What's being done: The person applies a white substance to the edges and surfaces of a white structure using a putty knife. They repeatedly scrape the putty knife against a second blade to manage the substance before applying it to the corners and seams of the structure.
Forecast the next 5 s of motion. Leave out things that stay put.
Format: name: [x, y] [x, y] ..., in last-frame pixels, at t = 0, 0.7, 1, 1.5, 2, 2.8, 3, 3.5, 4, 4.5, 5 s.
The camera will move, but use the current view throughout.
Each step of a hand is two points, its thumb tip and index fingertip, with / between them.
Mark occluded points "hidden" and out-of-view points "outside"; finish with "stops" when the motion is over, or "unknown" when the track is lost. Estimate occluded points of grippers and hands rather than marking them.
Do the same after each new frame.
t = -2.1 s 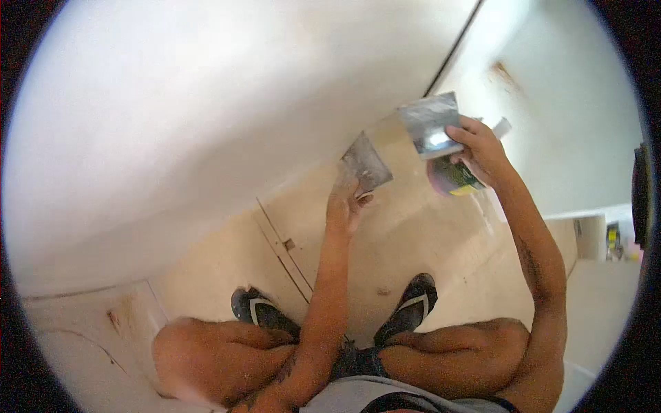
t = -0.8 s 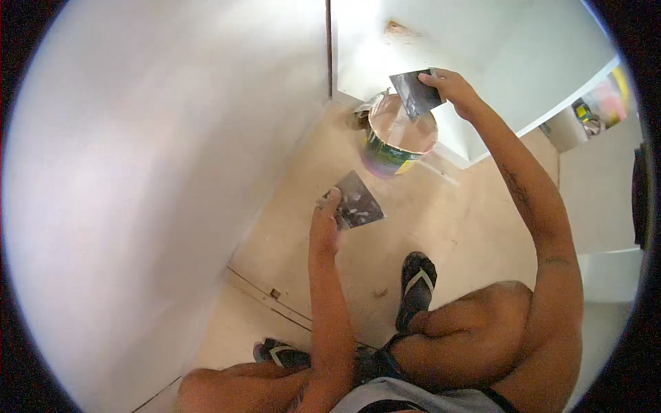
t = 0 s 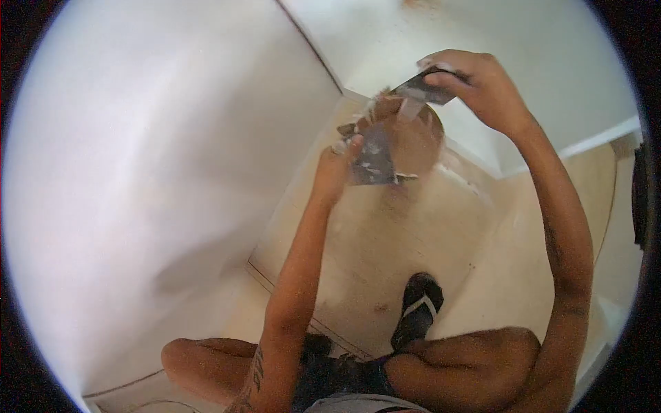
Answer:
wide steel putty blade: [370, 157] [369, 178] [348, 242] [341, 226] [360, 173] [356, 128] [376, 141] [310, 160] [195, 212] [155, 229] [244, 216]
steel putty blade with dark grip: [427, 86] [447, 99] [428, 157] [428, 155] [444, 109] [409, 123] [433, 96] [363, 102] [298, 114] [188, 227] [272, 147]
flat stirring stick: [409, 110] [454, 140] [461, 157] stops
left hand: [356, 139]/[358, 151] [354, 163]/[369, 157] [325, 235]/[339, 226] [318, 222]/[332, 213] [330, 154]/[350, 151] [330, 103]/[359, 90] [326, 115]/[358, 104] [250, 149]/[284, 130] [184, 231]/[193, 206] [170, 242]/[149, 235] [245, 232]/[246, 207]
right hand: [434, 79]/[432, 69] [458, 95]/[465, 90] [428, 155]/[431, 148] [427, 153]/[435, 146] [467, 112]/[453, 103] [428, 159]/[397, 140] [464, 120]/[441, 99] [382, 145]/[368, 113] [311, 146]/[317, 129] [180, 212]/[181, 211] [272, 142]/[271, 144]

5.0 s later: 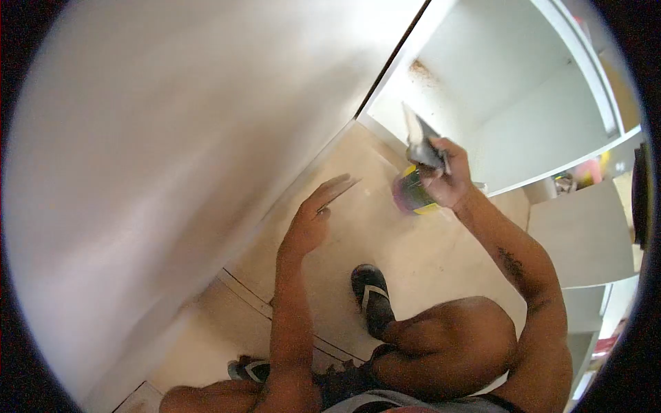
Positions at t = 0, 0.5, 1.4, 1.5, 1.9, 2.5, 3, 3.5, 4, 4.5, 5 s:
wide steel putty blade: [341, 192] [305, 241] [292, 256] [291, 256] [297, 251] [321, 239] [361, 165] [429, 148] [359, 216] [344, 230] [344, 236]
steel putty blade with dark grip: [423, 140] [360, 137] [356, 131] [358, 127] [381, 88] [400, 124] [429, 196] [419, 169] [404, 62] [397, 62] [433, 32]
left hand: [332, 211]/[350, 182] [307, 252]/[299, 231] [297, 268]/[285, 249] [295, 269]/[283, 250] [296, 269]/[288, 248] [314, 253]/[311, 230] [348, 178]/[358, 167] [415, 174]/[437, 149] [353, 232]/[367, 211] [337, 250]/[354, 222] [337, 257]/[354, 227]
right hand: [433, 137]/[420, 138] [366, 136]/[364, 136] [358, 126]/[358, 126] [358, 123]/[358, 123] [382, 82]/[379, 88] outside [420, 205]/[434, 184] [434, 165]/[418, 161] [403, 73]/[400, 69] [404, 67]/[405, 60] [429, 41]/[428, 34]

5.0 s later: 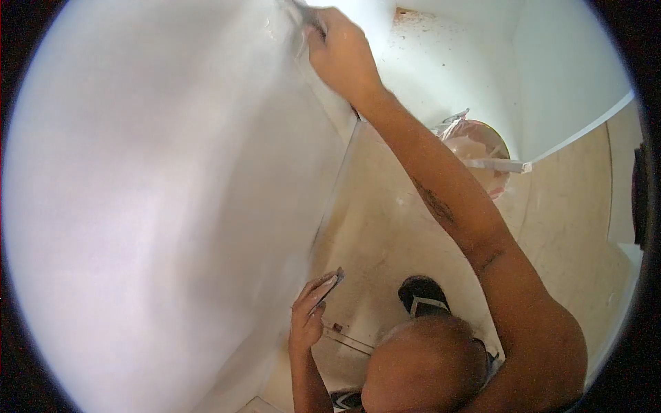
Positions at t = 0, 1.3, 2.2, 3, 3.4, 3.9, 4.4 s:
wide steel putty blade: [326, 289] [300, 262] [336, 293] [327, 303] [317, 308] [321, 295] [292, 241]
steel putty blade with dark grip: [307, 15] [383, 208] [357, 150] [348, 114] [323, 59] [267, 38] [314, 323]
left hand: [325, 308]/[334, 280] [280, 278]/[283, 254] [330, 313]/[343, 289] [323, 315]/[330, 296] [318, 319]/[320, 300] [320, 303]/[318, 281] [281, 256]/[299, 241]
right hand: [309, 32]/[307, 21] [378, 222]/[370, 204] [355, 148]/[357, 148] [343, 113]/[344, 110] [317, 64]/[319, 59] [239, 12]/[245, 14] [328, 325]/[293, 314]

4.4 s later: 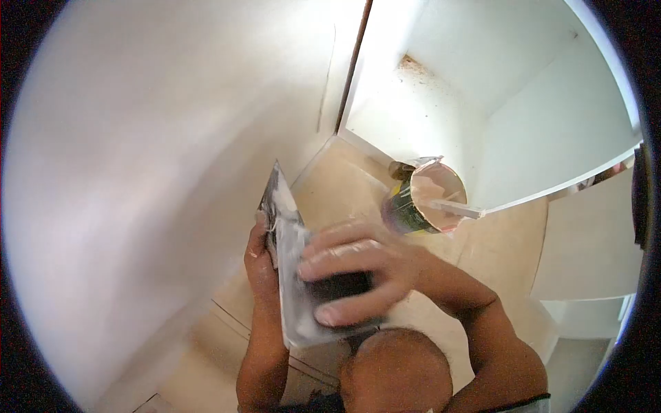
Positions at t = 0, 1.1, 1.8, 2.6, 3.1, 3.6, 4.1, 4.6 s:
wide steel putty blade: [279, 206] [283, 284] [281, 287] [268, 237] [278, 237] [289, 267] [273, 283] [266, 289]
steel putty blade with dark grip: [325, 289] [328, 169] [339, 104] [358, 39] [361, 186] [352, 206] [316, 173] [319, 158]
left hand: [261, 219]/[286, 209] [271, 304]/[293, 282] [268, 306]/[287, 286] [246, 255]/[260, 226] [250, 254]/[264, 229] [274, 286]/[302, 265] [265, 304]/[283, 280] [257, 310]/[273, 283]
right hand: [334, 296]/[307, 273] [330, 168]/[329, 165] [337, 98]/[337, 98] [343, 55]/[343, 37] [342, 205]/[339, 178] [357, 205]/[347, 202] [317, 169]/[317, 167] [318, 154]/[319, 154]

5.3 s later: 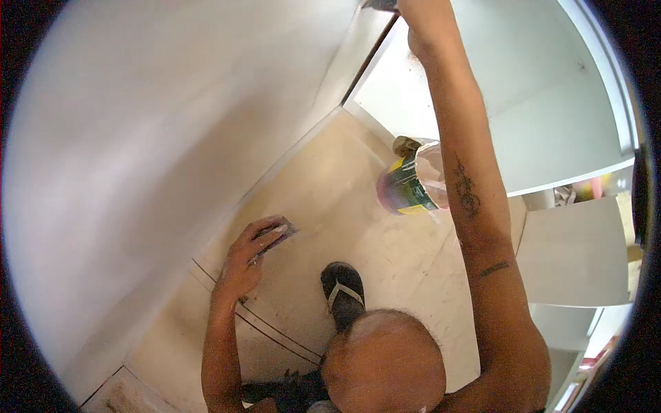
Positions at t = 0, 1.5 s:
steel putty blade with dark grip: [380, 4] [321, 122]
right hand: outside [318, 117]/[316, 118]

